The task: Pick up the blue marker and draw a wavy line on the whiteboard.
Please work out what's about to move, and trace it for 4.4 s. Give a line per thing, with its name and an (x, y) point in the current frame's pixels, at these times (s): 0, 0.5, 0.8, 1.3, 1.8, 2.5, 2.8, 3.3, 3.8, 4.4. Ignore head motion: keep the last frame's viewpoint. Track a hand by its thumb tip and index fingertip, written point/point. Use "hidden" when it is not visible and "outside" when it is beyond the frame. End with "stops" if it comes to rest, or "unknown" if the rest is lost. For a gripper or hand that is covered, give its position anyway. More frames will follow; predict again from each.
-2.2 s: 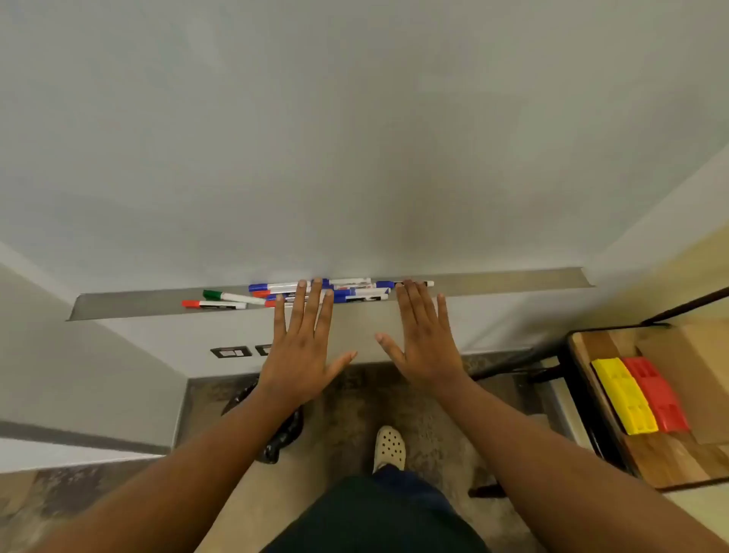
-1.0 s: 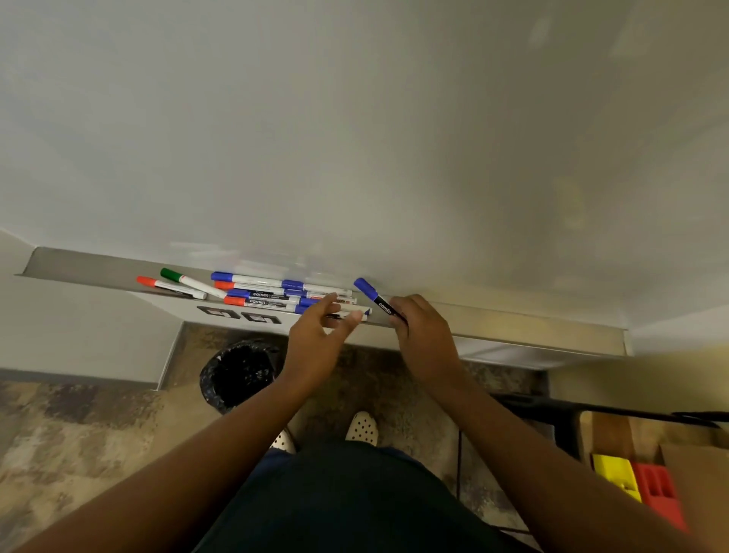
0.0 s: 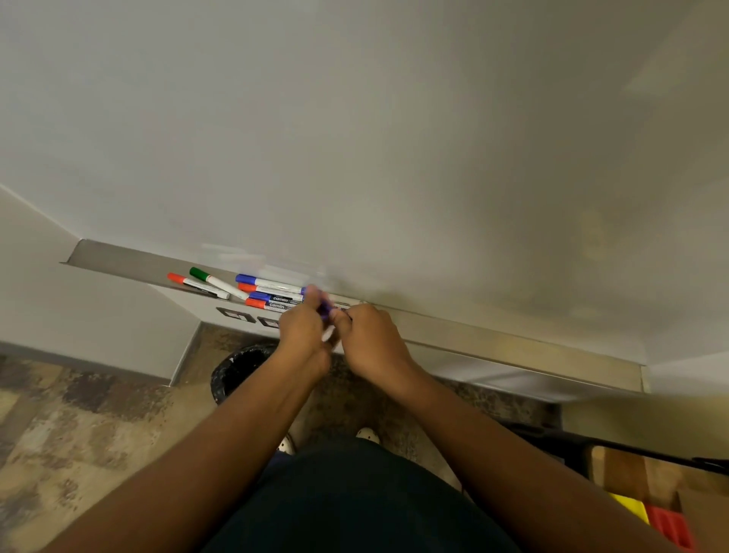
blue marker with black label: (329, 311) (318, 290) (171, 185) hidden hidden hidden hidden hidden hidden hidden
blue marker cap: (319, 303) (225, 220) (56, 6) hidden hidden hidden hidden hidden hidden hidden
left hand: (311, 286)/(321, 296) (212, 198)/(235, 205) outside unknown
right hand: (335, 308)/(340, 337) (309, 297)/(288, 268) (213, 212)/(159, 152) unknown

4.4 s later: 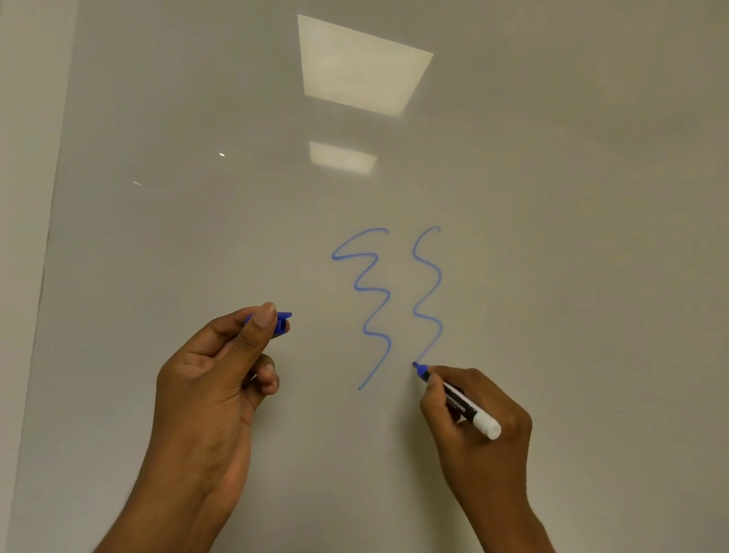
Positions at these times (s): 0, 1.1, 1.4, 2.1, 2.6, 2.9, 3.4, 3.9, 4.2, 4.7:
blue marker with black label: (458, 401) (519, 337) (530, 392) (586, 235) (597, 321) (592, 384) (633, 249) (639, 317) (642, 372) (515, 490)
blue marker cap: (279, 324) (300, 323) (302, 325) (331, 338) (352, 344) (356, 341) (353, 340) (337, 339) (339, 349) (371, 430)
left hand: (267, 312)/(273, 310) (287, 314)/(296, 309) (289, 316)/(295, 312) (319, 328)/(326, 324) (345, 333)/(345, 331) (349, 332)/(350, 329) (348, 329)/(349, 327) (328, 329)/(333, 325) (329, 340)/(336, 334) (371, 420)/(379, 414)
right hand: (439, 381)/(428, 380) (506, 320)/(493, 311) (515, 375)/(502, 364) (570, 218)/(556, 214) (575, 305)/(563, 303) (573, 363)/(558, 353) (617, 231)/(604, 226) (617, 296)/(603, 298) (618, 350)/(604, 349) (468, 460)/(473, 478)

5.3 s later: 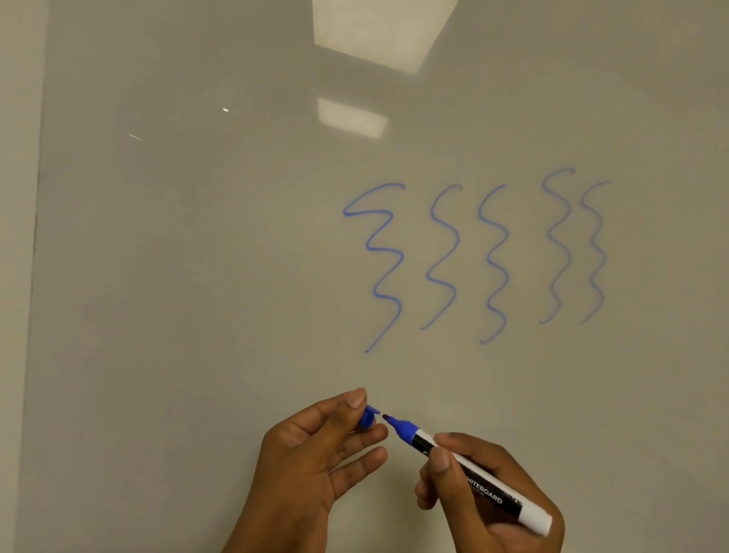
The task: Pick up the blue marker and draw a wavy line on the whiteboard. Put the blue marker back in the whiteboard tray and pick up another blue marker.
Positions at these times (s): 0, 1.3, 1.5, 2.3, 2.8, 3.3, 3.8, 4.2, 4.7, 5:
blue marker with black label: (469, 474) (455, 491) (474, 536) outside outside outside stops
blue marker cap: (366, 416) (390, 466) (421, 518) outside outside outside hidden hidden hidden hidden
left hand: (364, 414)/(368, 400) (413, 489)/(402, 464) (440, 527)/(426, 505) outside outside outside outside outside outside outside
right hand: (417, 445)/(424, 461) (442, 496)/(414, 481) (508, 540)/(486, 514) outside outside outside outside outside outside outside

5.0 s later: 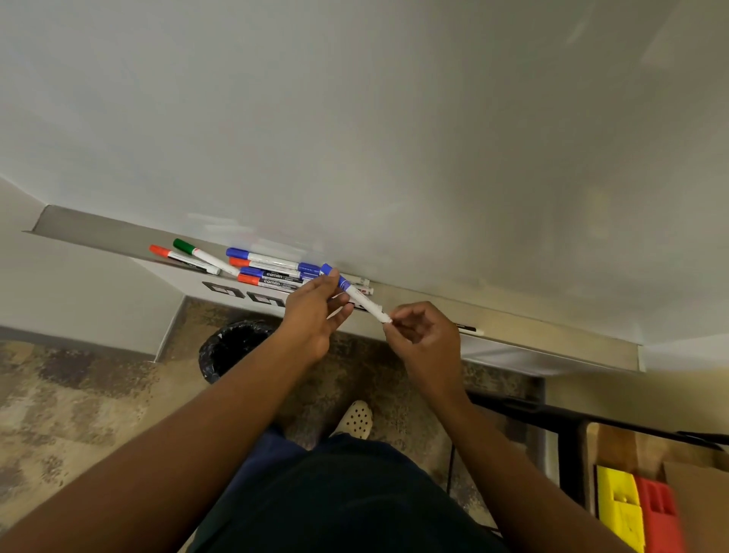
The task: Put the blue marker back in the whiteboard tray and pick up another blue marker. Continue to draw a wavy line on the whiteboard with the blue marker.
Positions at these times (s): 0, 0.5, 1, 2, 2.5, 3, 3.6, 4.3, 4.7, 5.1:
blue marker with white barrel: (358, 295) (346, 312) (330, 313) (201, 223) outside hidden outside hidden outside hidden
blue marker cap: (330, 273) (334, 299) (319, 302) (70, 54) outside hidden hidden hidden hidden hidden
left hand: (337, 273)/(340, 279) (342, 281)/(342, 292) (321, 287)/(325, 292) outside/(64, 20) unknown
right hand: (387, 326)/(394, 317) (338, 304)/(345, 289) (321, 310)/(324, 296) (224, 238)/(177, 197) outside unknown

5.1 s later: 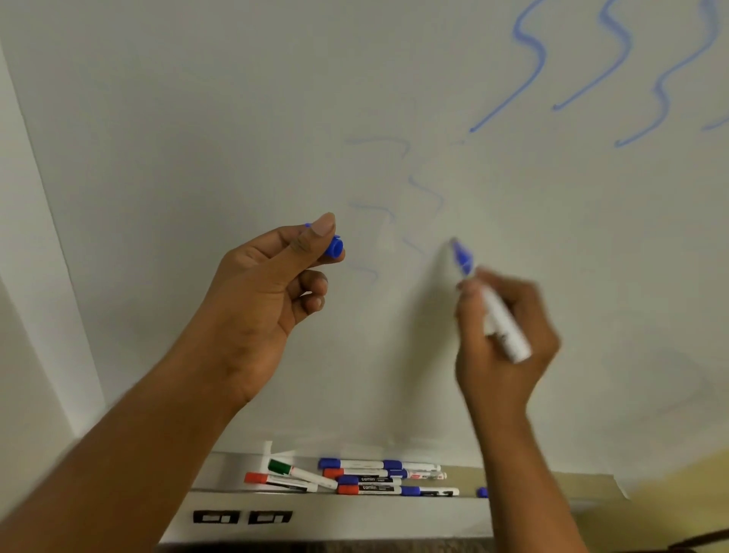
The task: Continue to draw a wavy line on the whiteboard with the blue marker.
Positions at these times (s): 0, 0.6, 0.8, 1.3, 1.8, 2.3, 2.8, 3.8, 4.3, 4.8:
blue marker with white barrel: (492, 302) (483, 307) (456, 352) (616, 209) (545, 307) (611, 284) (589, 324) (650, 321) outside (681, 336)
blue marker cap: (333, 245) (335, 252) (340, 253) (356, 257) (345, 261) (371, 281) (445, 318) (608, 308) (644, 300) (644, 303)
left hand: (331, 222)/(338, 235) (335, 231)/(339, 244) (339, 230)/(344, 242) (355, 233)/(359, 246) (343, 239)/(349, 250) (372, 260)/(374, 269) (449, 301)/(448, 308) (617, 292)/(608, 302) (657, 283)/(637, 289) (655, 288)/(639, 294)
right hand: (476, 284)/(471, 282) (471, 295)/(471, 289) (451, 336)/(447, 332) (608, 192)/(603, 194) (531, 292)/(527, 289) (601, 264)/(594, 266) (576, 310)/(570, 308) (639, 307)/(634, 306) outside (672, 318)/(661, 324)

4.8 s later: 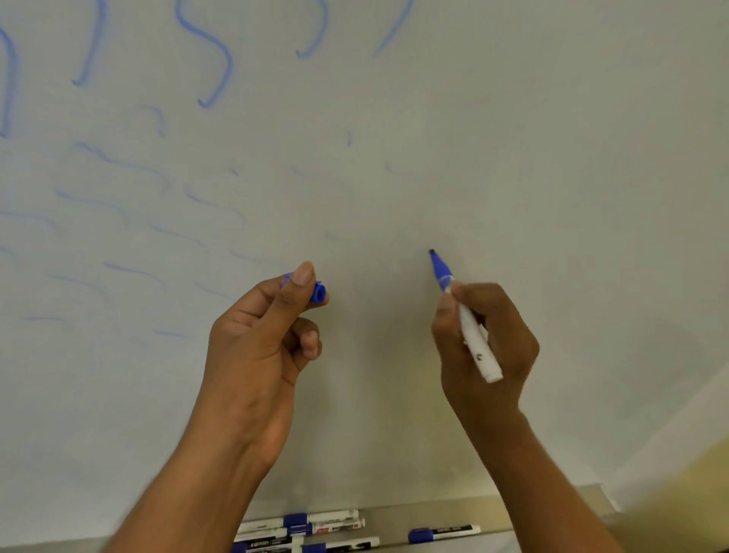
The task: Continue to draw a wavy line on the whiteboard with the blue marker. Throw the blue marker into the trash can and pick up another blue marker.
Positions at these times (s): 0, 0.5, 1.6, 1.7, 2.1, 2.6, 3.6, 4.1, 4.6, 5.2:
blue marker with white barrel: (466, 317) (594, 195) (542, 237) (575, 276) (499, 398) (553, 443) (419, 454) outside outside outside
blue marker cap: (316, 292) (369, 297) (393, 306) (384, 306) (402, 330) (433, 382) (363, 421) outside outside hidden
left hand: (310, 271)/(320, 281) (366, 276)/(372, 287) (390, 288)/(395, 298) (382, 288)/(387, 296) (401, 313)/(407, 319) (434, 364)/(443, 364) (380, 426)/(381, 419) outside outside outside
right hand: (447, 297)/(445, 306) (572, 173)/(566, 182) (541, 212)/(533, 225) (546, 257)/(539, 272) (475, 379)/(473, 394) (520, 420)/(499, 408) (413, 441)/(395, 438) outside outside outside

